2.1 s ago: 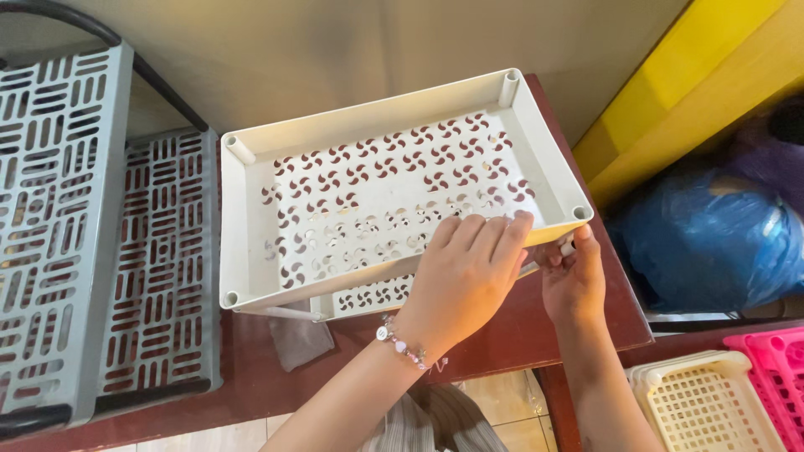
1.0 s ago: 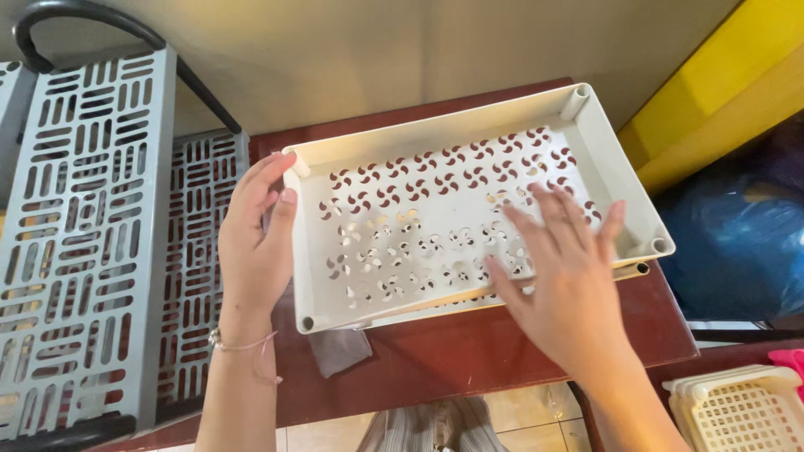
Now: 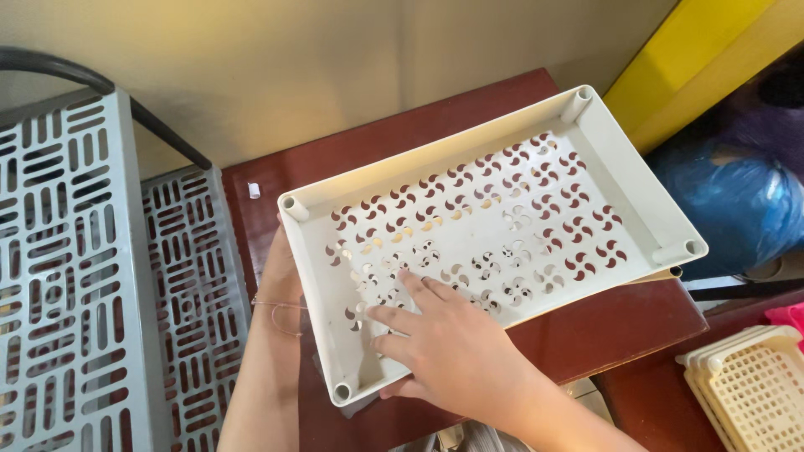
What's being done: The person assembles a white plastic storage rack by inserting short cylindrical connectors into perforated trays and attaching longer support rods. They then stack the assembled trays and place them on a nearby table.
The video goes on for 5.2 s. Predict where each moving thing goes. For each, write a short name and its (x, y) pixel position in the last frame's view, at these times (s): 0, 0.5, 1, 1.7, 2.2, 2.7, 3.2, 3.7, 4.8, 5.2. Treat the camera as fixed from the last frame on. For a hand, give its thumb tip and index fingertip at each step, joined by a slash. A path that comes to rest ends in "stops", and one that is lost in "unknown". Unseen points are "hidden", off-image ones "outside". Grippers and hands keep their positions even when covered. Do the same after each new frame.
white perforated plastic tray: (477, 241) (485, 240) (485, 243) (477, 240) (472, 216) (453, 217) (449, 211) (449, 209) (442, 214) (438, 217)
left hand: (301, 210)/(328, 205) (297, 207)/(330, 209) (285, 208)/(313, 192) (490, 349)/(502, 324) (387, 284)/(406, 282) (579, 363)/(541, 320) (590, 290)/(587, 284) (579, 304)/(574, 301) (636, 281)/(600, 276) (294, 230)/(253, 184)
right hand: (390, 395)/(383, 346) (391, 393)/(393, 350) (387, 408)/(391, 331) (577, 258)/(566, 229) (582, 305)/(573, 292) (644, 173)/(629, 157) (626, 182)/(583, 181) (600, 210)/(556, 208) (627, 240)/(616, 211) (599, 248)/(612, 207)

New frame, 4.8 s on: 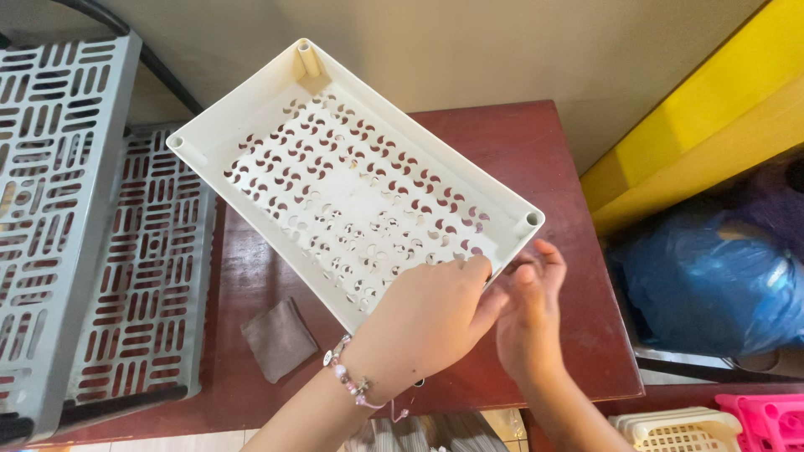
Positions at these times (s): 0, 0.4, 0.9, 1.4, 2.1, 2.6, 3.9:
white perforated plastic tray: (356, 201) (361, 206) (398, 177) (530, 136) (560, 198) (547, 229) (540, 236)
white perforated plastic tray: hidden hidden (333, 261) (333, 261) (361, 273) (392, 254) (386, 257)
white support rod: hidden hidden (216, 213) (173, 273) (239, 281) (239, 281) (238, 296)
white support rod: (426, 366) (426, 366) (426, 366) (426, 366) (426, 366) (426, 366) (498, 295)
left hand: (503, 300)/(477, 289) (213, 184)/(175, 132) (200, 183)/(213, 182) (158, 244)/(164, 236) (400, 342)/(405, 341) (449, 308)/(449, 307) (292, 305)/(284, 301)
right hand: (532, 266)/(539, 239) (496, 266)/(529, 232) (551, 234)/(564, 186) (665, 221)/(675, 175) (627, 282)/(674, 284) (580, 304)/(625, 307) (542, 256)/(524, 267)

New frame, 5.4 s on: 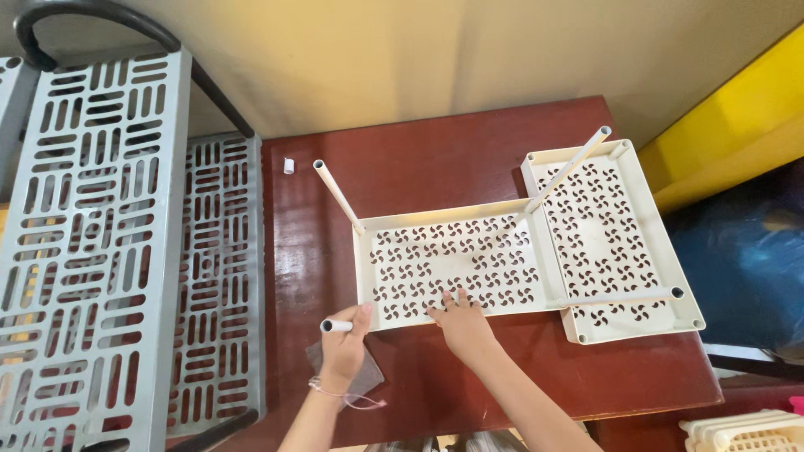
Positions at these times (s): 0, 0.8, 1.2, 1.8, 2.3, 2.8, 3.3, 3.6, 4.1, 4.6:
white support rod: (344, 325) (335, 322) (335, 317) (293, 315) (390, 275) (444, 251) (456, 231) stops
white support rod: (339, 197) (339, 197) (339, 197) (339, 197) (339, 197) (339, 197) (335, 188) (331, 184) stops
left hand: (366, 306)/(370, 319) (353, 301)/(359, 327) (356, 301)/(359, 324) (311, 289)/(325, 316) (406, 286)/(411, 276) (349, 209)/(316, 190) (353, 175)/(336, 204) (335, 166)/(340, 199) (334, 164)/(347, 191) (336, 162)/(347, 193)
right hand: (448, 322)/(432, 307) (450, 322)/(429, 304) (448, 323)/(429, 304) (449, 321)/(429, 303) (444, 304)/(432, 288) (478, 270)/(470, 245) (435, 305)/(424, 273) stops

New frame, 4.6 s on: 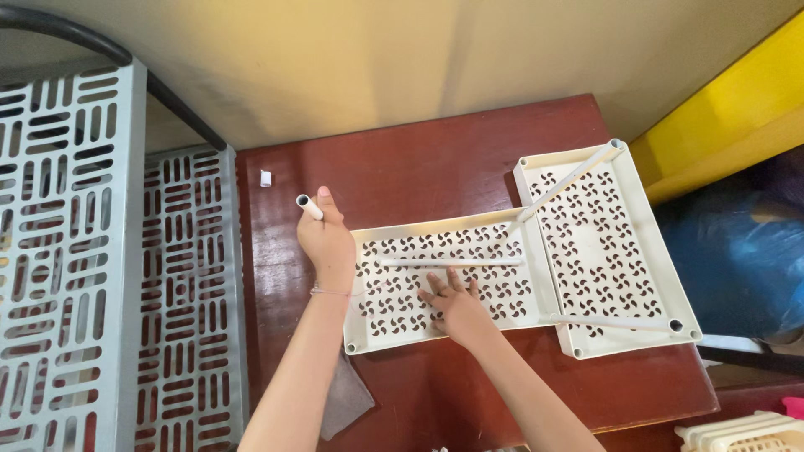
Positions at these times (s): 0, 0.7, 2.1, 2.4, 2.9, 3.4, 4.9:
white support rod: (320, 218) (313, 219) (447, 294) stops
white support rod: (613, 321) (613, 321) (590, 306) (598, 317) stops
left hand: (322, 189)/(335, 221) (331, 194)/(319, 228) (490, 337)/(482, 312) (492, 333)/(486, 332) (498, 335)/(484, 329) (497, 336)/(487, 324) (594, 312)/(589, 313)
right hand: (435, 326)/(418, 291) (439, 326)/(420, 294) (542, 334)/(551, 334) (552, 321)/(554, 304) (536, 308)/(548, 328) (535, 309)/(548, 316) (530, 328)/(526, 286)

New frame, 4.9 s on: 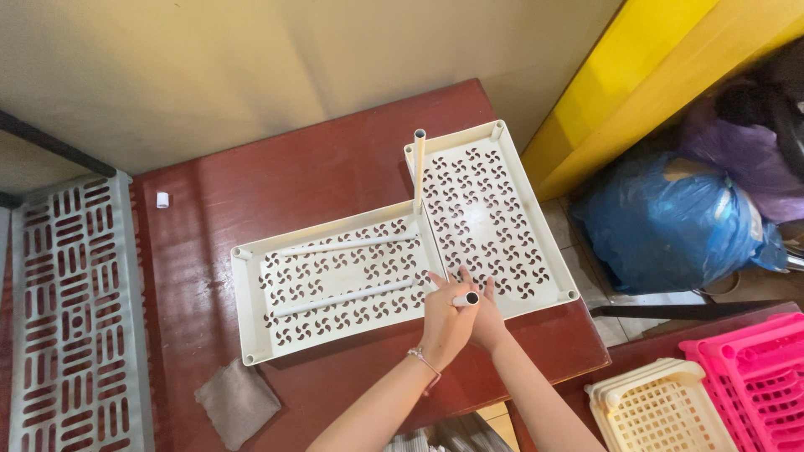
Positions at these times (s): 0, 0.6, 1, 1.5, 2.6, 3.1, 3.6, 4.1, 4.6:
white support rod: (460, 300) (463, 298) (469, 305) (407, 227) (319, 260) stops
left hand: (475, 295)/(473, 297) (476, 302)/(473, 308) (478, 309)/(472, 314) (437, 241)/(434, 244) (398, 357)/(402, 314) (354, 268)/(328, 219) (343, 275)/(323, 216) (400, 231)/(358, 177) (450, 186)/(428, 173)
right hand: (444, 318)/(435, 277) (444, 318)/(434, 280) (442, 319)/(433, 279) (432, 315)/(434, 280) (422, 213)/(439, 180) (402, 185)/(420, 201) (418, 206)/(423, 215) (412, 262)/(431, 219) (434, 271)/(429, 240)

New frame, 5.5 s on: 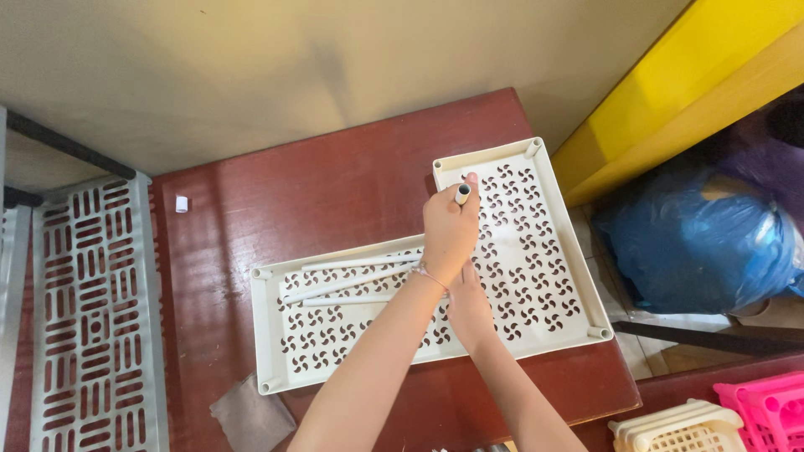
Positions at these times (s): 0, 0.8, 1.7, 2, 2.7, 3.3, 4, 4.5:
white perforated plastic tray: (518, 246) (518, 246) (518, 246) (518, 246) (518, 246) (518, 246) (512, 250) (362, 308)
white perforated plastic tray: (358, 314) (356, 314) (349, 315) (352, 315) (363, 310) (369, 313) (370, 320) (375, 362)
white support rod: (457, 207) (459, 204) (444, 182) (423, 219) (364, 299) (366, 282) (366, 282) hidden
left hand: (475, 178)/(470, 213) (484, 183)/(471, 217) (462, 141)/(460, 185) (412, 192)/(406, 187) (330, 314)/(323, 297) (295, 366)/(276, 337) (275, 374)/(266, 341) (241, 360)/(241, 336)
right hand: (448, 288)/(451, 252) (460, 293)/(455, 252) (450, 288)/(450, 252) (458, 296)/(457, 250) (462, 310)/(473, 268) (476, 309)/(481, 291) (507, 313)/(503, 285) (421, 373)/(397, 360)

